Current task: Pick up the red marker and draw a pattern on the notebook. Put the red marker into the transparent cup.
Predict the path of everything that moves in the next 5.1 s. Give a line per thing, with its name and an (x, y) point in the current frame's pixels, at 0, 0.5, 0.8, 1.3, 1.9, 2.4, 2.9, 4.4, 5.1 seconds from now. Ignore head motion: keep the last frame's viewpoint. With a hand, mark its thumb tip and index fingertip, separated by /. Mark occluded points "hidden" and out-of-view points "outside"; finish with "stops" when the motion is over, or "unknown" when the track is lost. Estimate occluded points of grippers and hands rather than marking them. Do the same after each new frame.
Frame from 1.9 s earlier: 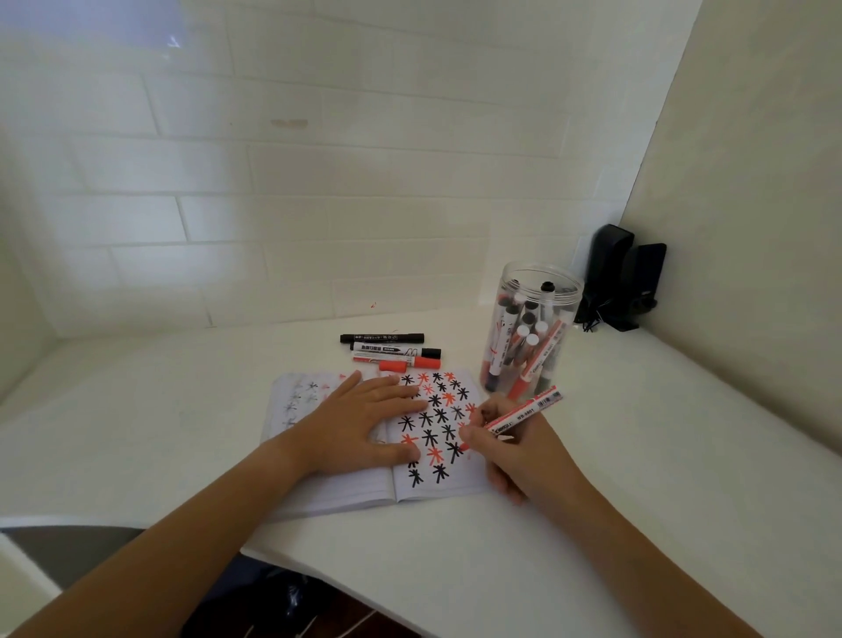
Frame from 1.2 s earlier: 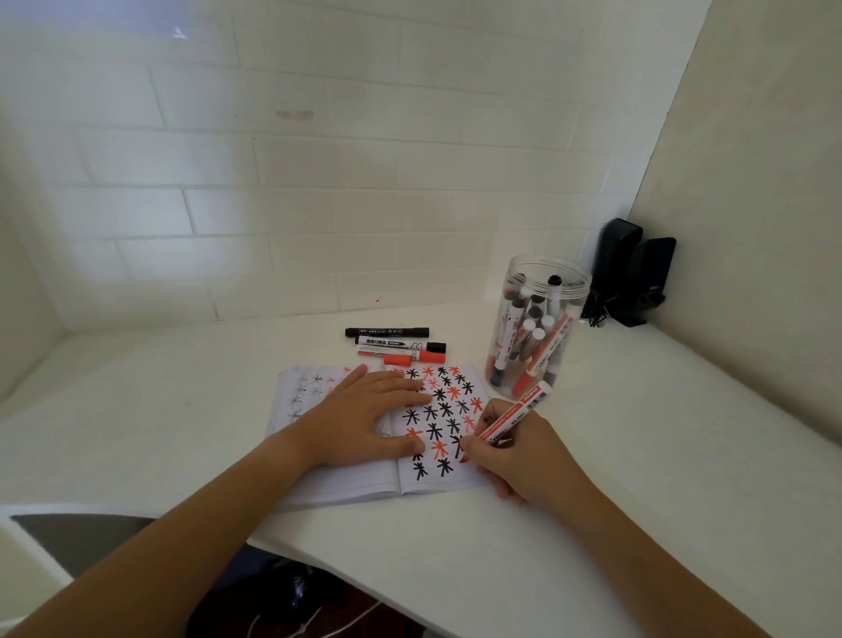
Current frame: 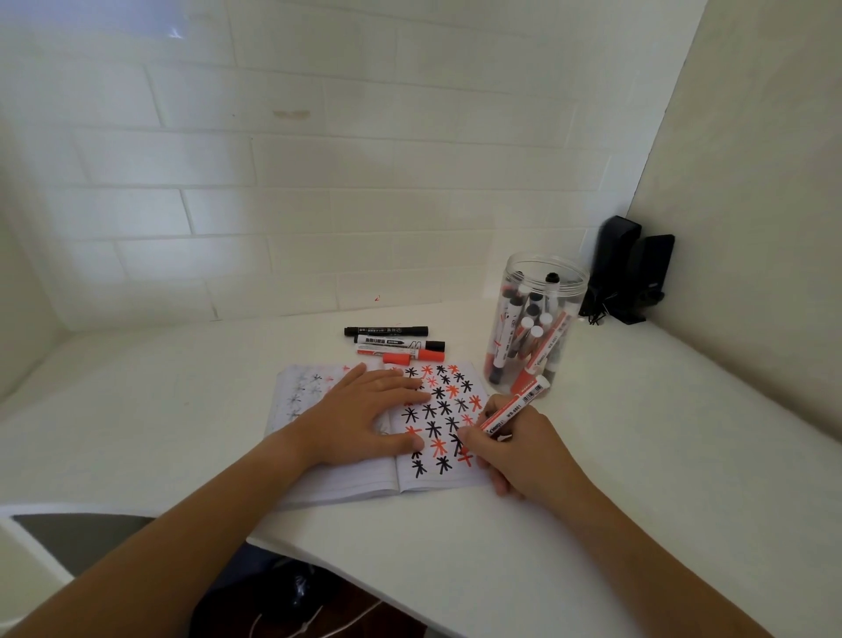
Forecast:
red and white marker: (509, 412) (515, 410) (506, 415) (511, 404) (509, 409) (489, 412) (465, 409) (528, 322) hidden
red marker cap: (396, 359) (396, 359) (396, 359) (401, 356) (400, 351) (416, 395) (418, 403) (476, 339) hidden
left hand: (423, 438)/(429, 390) (423, 436)/(429, 390) (420, 426)/(427, 392) (397, 354)/(409, 347) (396, 348)/(404, 344) (410, 395)/(423, 388) (419, 405)/(433, 392) (423, 402)/(422, 370) (418, 400)/(420, 368)
right hand: (462, 425)/(483, 440) (473, 422)/(489, 438) (466, 439)/(485, 447) (466, 405)/(481, 412) (477, 396)/(467, 400) (466, 404)/(471, 401) (462, 401)/(446, 394) (555, 311)/(557, 295) (554, 257)/(561, 285)

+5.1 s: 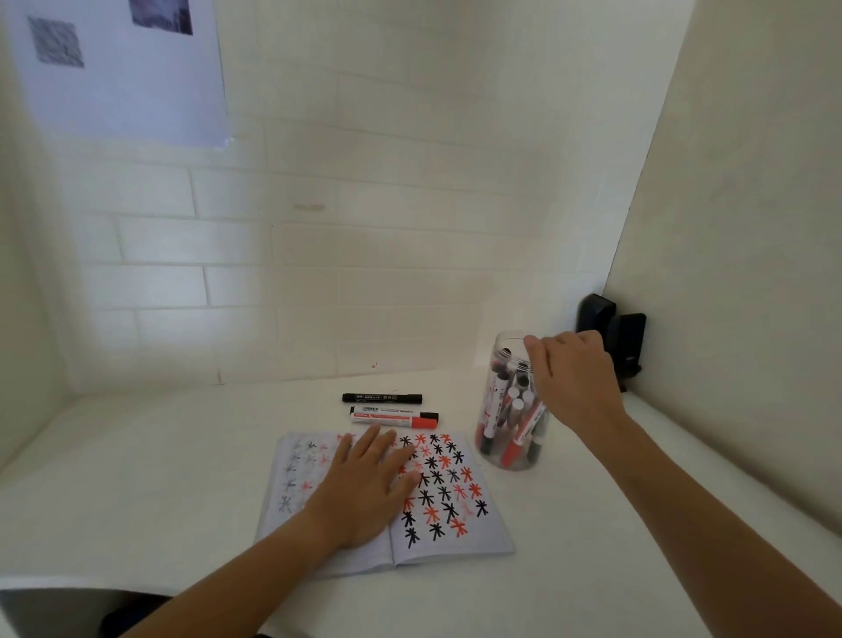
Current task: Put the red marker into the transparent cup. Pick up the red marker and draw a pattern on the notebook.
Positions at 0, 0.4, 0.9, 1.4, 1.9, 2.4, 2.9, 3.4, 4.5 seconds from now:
red and white marker: (395, 420) (395, 420) (404, 422) (444, 445) (441, 473) (442, 468) (443, 463) (467, 447) (520, 487)
red marker cap: (425, 424) (425, 424) (426, 425) (409, 471) (415, 472) (411, 467) stops
left hand: (414, 471)/(415, 438) (413, 470)/(414, 439) (412, 471)/(413, 439) (415, 477)/(418, 466) (414, 467)/(412, 474) (414, 465)/(410, 477) (406, 459)/(407, 460) (409, 472)/(417, 449) (411, 473)/(418, 453)
right hand: (537, 339)/(545, 362) (417, 412)/(411, 413) (413, 415)/(418, 414) (421, 458)/(421, 462) (446, 469)/(446, 471) (412, 488)/(414, 476) (434, 461)/(439, 441) (471, 461)/(459, 442) (477, 499)/(493, 518)

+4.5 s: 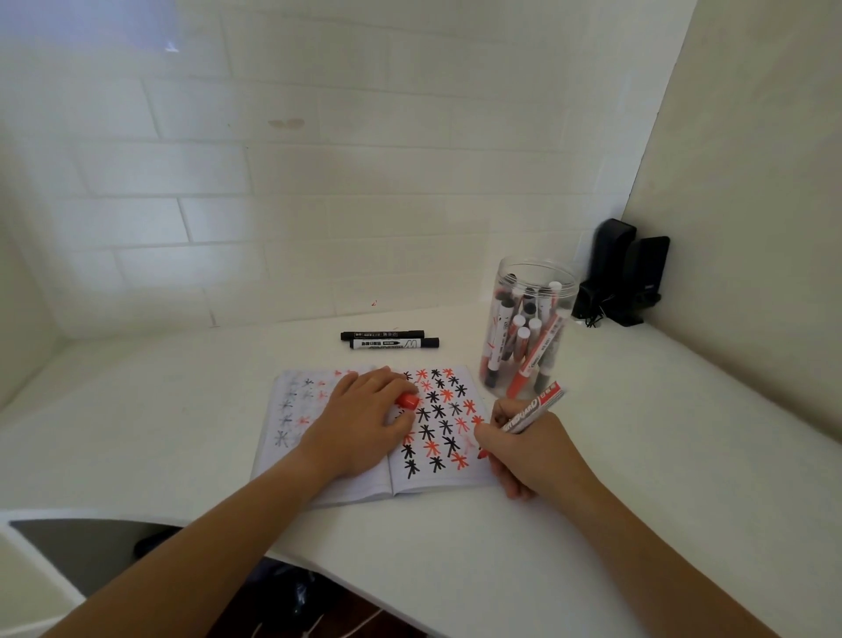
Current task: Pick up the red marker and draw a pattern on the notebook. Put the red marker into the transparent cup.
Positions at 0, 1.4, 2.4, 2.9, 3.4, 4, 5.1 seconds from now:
red and white marker: (525, 417) (517, 417) (504, 414) (467, 409) (456, 418) (451, 410) hidden
left hand: (411, 406)/(418, 387) (410, 407)/(416, 389) (411, 406)/(422, 394) (420, 415)/(430, 402) (409, 410)/(420, 408) (413, 410)/(417, 403) (401, 395)/(409, 375)
right hand: (479, 430)/(496, 447) (472, 440)/(497, 447) (477, 399)/(458, 395) (460, 393)/(450, 398) (461, 421)/(468, 420) (457, 408)/(460, 410) (507, 250)/(510, 251)

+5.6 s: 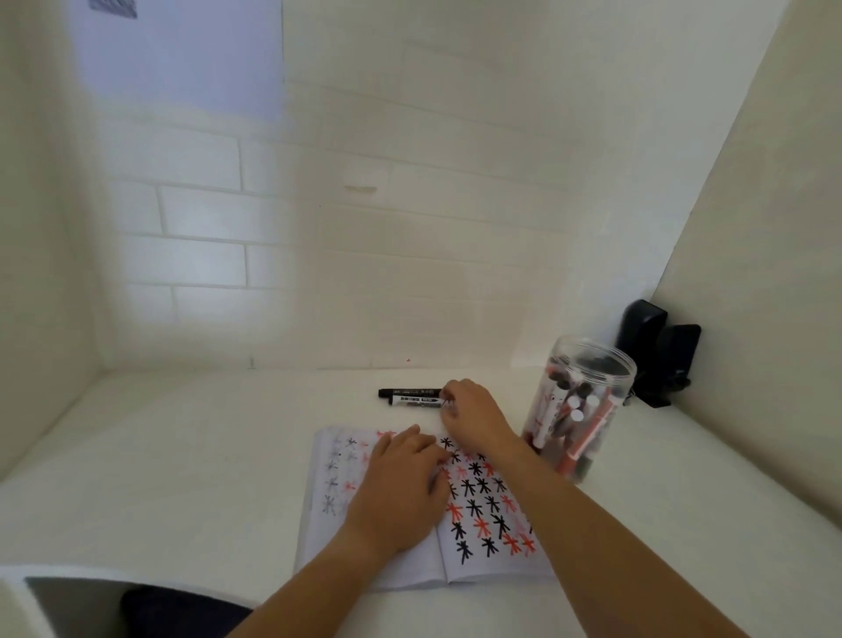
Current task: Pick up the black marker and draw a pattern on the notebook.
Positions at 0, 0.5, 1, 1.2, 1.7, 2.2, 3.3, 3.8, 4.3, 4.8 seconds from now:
white marker with black ends: (428, 401) (478, 419) (496, 483) (518, 506) (544, 513) (545, 492) (475, 515) (562, 478) (557, 476) (556, 474)
open notebook: (434, 505) (434, 505) (434, 505) (434, 505) (434, 505) (434, 505) (402, 478) stops
black marker cap: (462, 432) (451, 458) (454, 473) (454, 473) (456, 473) (445, 465) (420, 433) (422, 446) (424, 453) (432, 456)
left hand: (444, 466)/(453, 445) (461, 462)/(461, 445) (470, 471)/(456, 477) (478, 481)/(459, 496) (472, 475)/(454, 485) (471, 488)/(453, 451) (430, 449)/(417, 437) (447, 472)/(425, 442) (443, 474)/(422, 431) (442, 474)/(436, 435)
right hand: (448, 405)/(442, 398) (467, 435)/(465, 429) (515, 484)/(509, 484) (466, 504)/(468, 490) (486, 486)/(485, 478) (551, 454)/(526, 450) (436, 537)/(451, 465) (516, 474)/(511, 474) (507, 483)/(524, 494) (509, 477)/(526, 492)

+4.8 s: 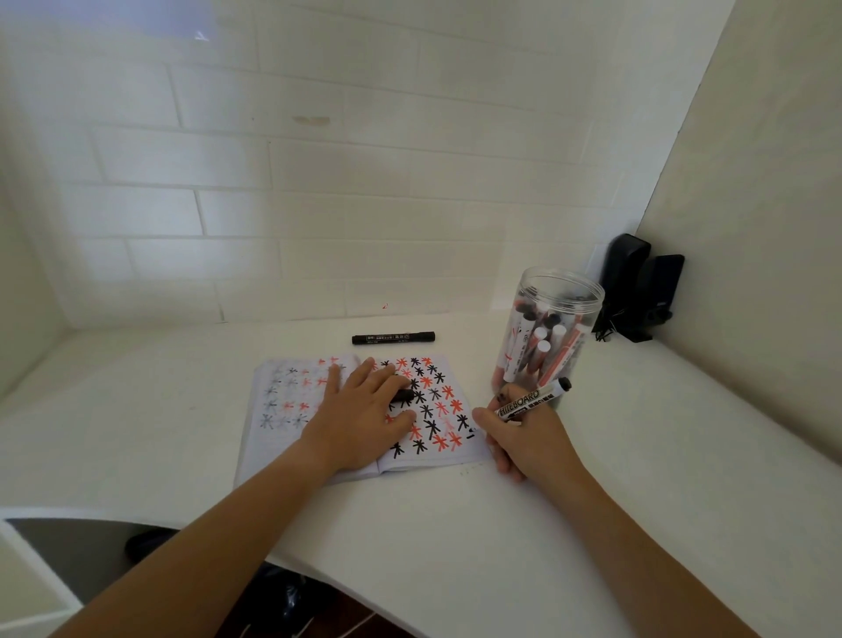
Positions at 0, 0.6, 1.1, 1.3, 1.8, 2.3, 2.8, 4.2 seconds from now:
white marker with black ends: (524, 404) (519, 405) (525, 403) (521, 406) (514, 404) (487, 418) (466, 398) (582, 250)
black marker cap: (403, 395) (403, 395) (403, 395) (403, 395) (407, 394) (417, 400) (415, 403) (537, 271)
left hand: (410, 410)/(408, 376) (410, 409)/(408, 377) (410, 408)/(408, 376) (410, 402)/(409, 377) (399, 398)/(417, 386) (412, 405)/(427, 396) (418, 406)/(426, 395) (410, 396)/(417, 381)
right hand: (477, 410)/(495, 423) (471, 409)/(490, 424) (483, 411)/(497, 422) (476, 424)/(495, 432) (471, 400)/(471, 398) (457, 407)/(464, 410) (484, 381)/(476, 394) (607, 241)/(620, 213)

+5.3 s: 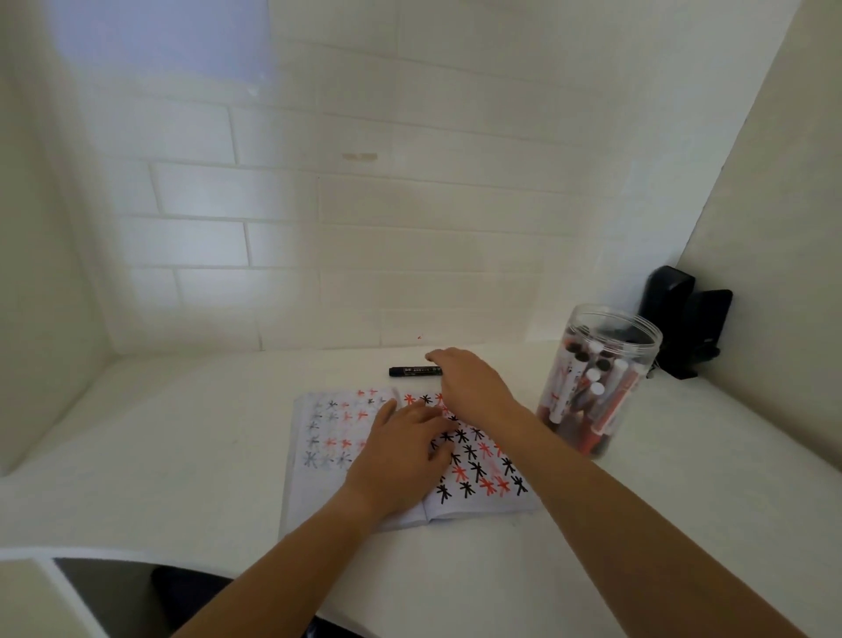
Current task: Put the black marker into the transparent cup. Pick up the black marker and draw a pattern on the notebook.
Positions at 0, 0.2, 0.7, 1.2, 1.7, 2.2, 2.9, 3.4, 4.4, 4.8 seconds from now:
black marker: (426, 371) (434, 375) (487, 405) (482, 447) (528, 439) (550, 383) (508, 455) (504, 460) (504, 461) (494, 468)
black marker cap: hidden hidden (443, 417) (446, 422) (449, 427) stops
left hand: (450, 434)/(460, 419) (449, 434)/(459, 417) (450, 416)/(447, 416) (454, 438)/(455, 447) (454, 429)/(452, 429) (449, 441)/(452, 411) (475, 460)/(453, 411) (469, 456)/(452, 411) (474, 457)/(453, 411) (457, 432)/(453, 408)
right hand: (450, 376)/(430, 354) (447, 371)/(439, 362) (477, 410)/(475, 408) (468, 459)/(472, 450) (509, 425)/(510, 408) (543, 415)/(533, 375) (475, 462)/(486, 481) (474, 470)/(484, 491) (476, 474)/(489, 491) (468, 477)/(481, 495)

